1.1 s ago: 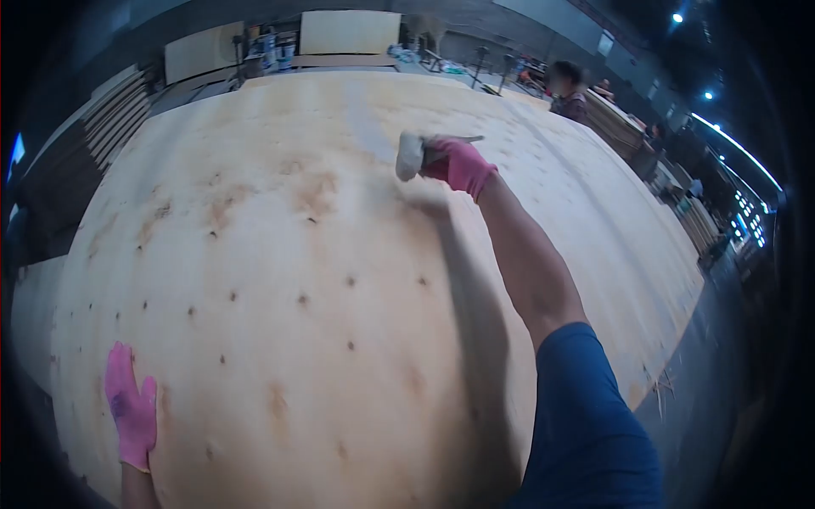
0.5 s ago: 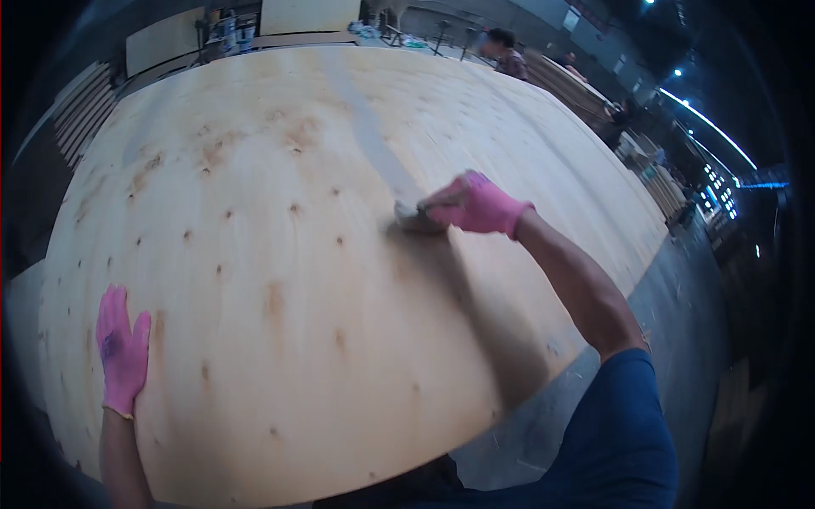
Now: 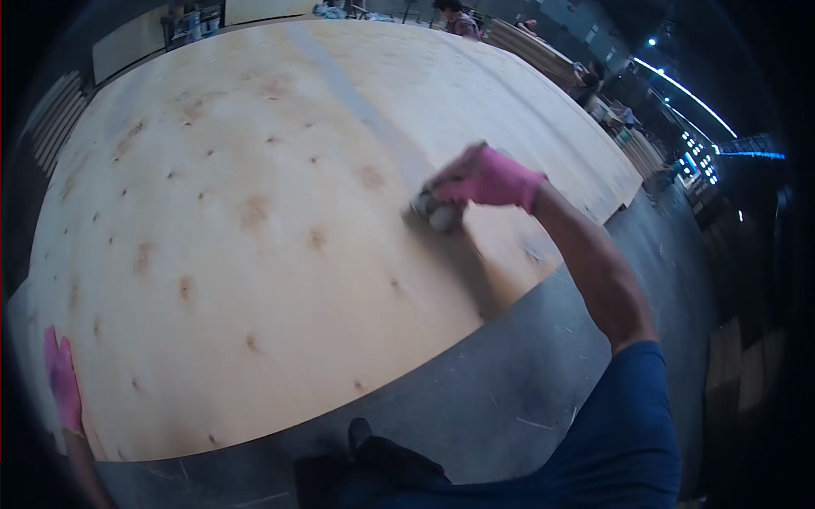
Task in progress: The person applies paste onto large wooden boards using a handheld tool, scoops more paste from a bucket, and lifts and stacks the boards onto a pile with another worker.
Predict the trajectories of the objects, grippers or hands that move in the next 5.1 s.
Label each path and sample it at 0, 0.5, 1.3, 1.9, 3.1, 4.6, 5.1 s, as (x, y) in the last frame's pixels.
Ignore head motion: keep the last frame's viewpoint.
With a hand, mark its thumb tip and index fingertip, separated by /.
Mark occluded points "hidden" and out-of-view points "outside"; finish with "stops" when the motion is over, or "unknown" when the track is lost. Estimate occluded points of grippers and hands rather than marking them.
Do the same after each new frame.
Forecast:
paste-covered hand scraper: (441, 201) (310, 367) (120, 127) (60, 291) hidden hidden (132, 68)
left hand: (61, 343)/(51, 328) (85, 360)/(57, 328) (41, 343)/(29, 315) (41, 366)/(29, 333) unknown
right hand: (443, 198)/(439, 190) (303, 369)/(300, 347) (114, 123)/(122, 118) (59, 293)/(62, 284) unknown

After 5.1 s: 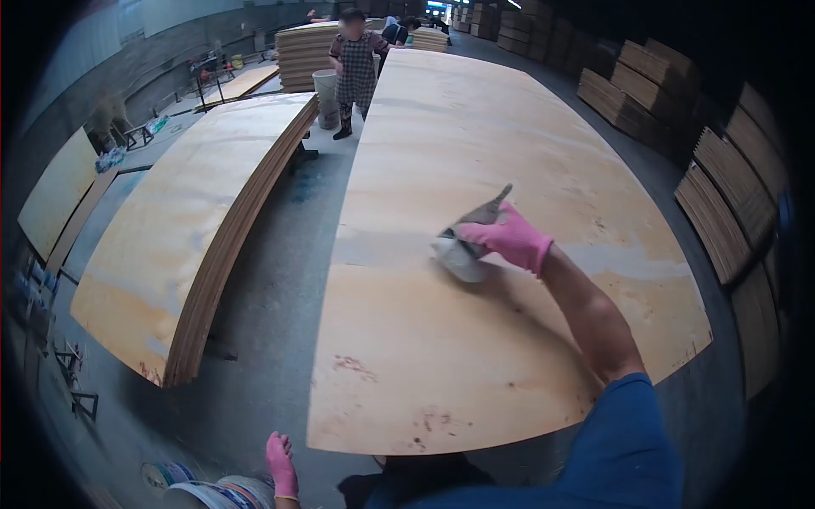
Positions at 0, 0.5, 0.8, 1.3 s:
paste-covered hand scraper: (469, 234) (370, 217) (348, 295) outside
left hand: (274, 440)/(274, 433) (245, 400)/(251, 401) (225, 364)/(232, 366) (260, 365)/(267, 370)
right hand: (466, 229)/(468, 228) (359, 221)/(389, 212) (338, 303)/(350, 290) outside

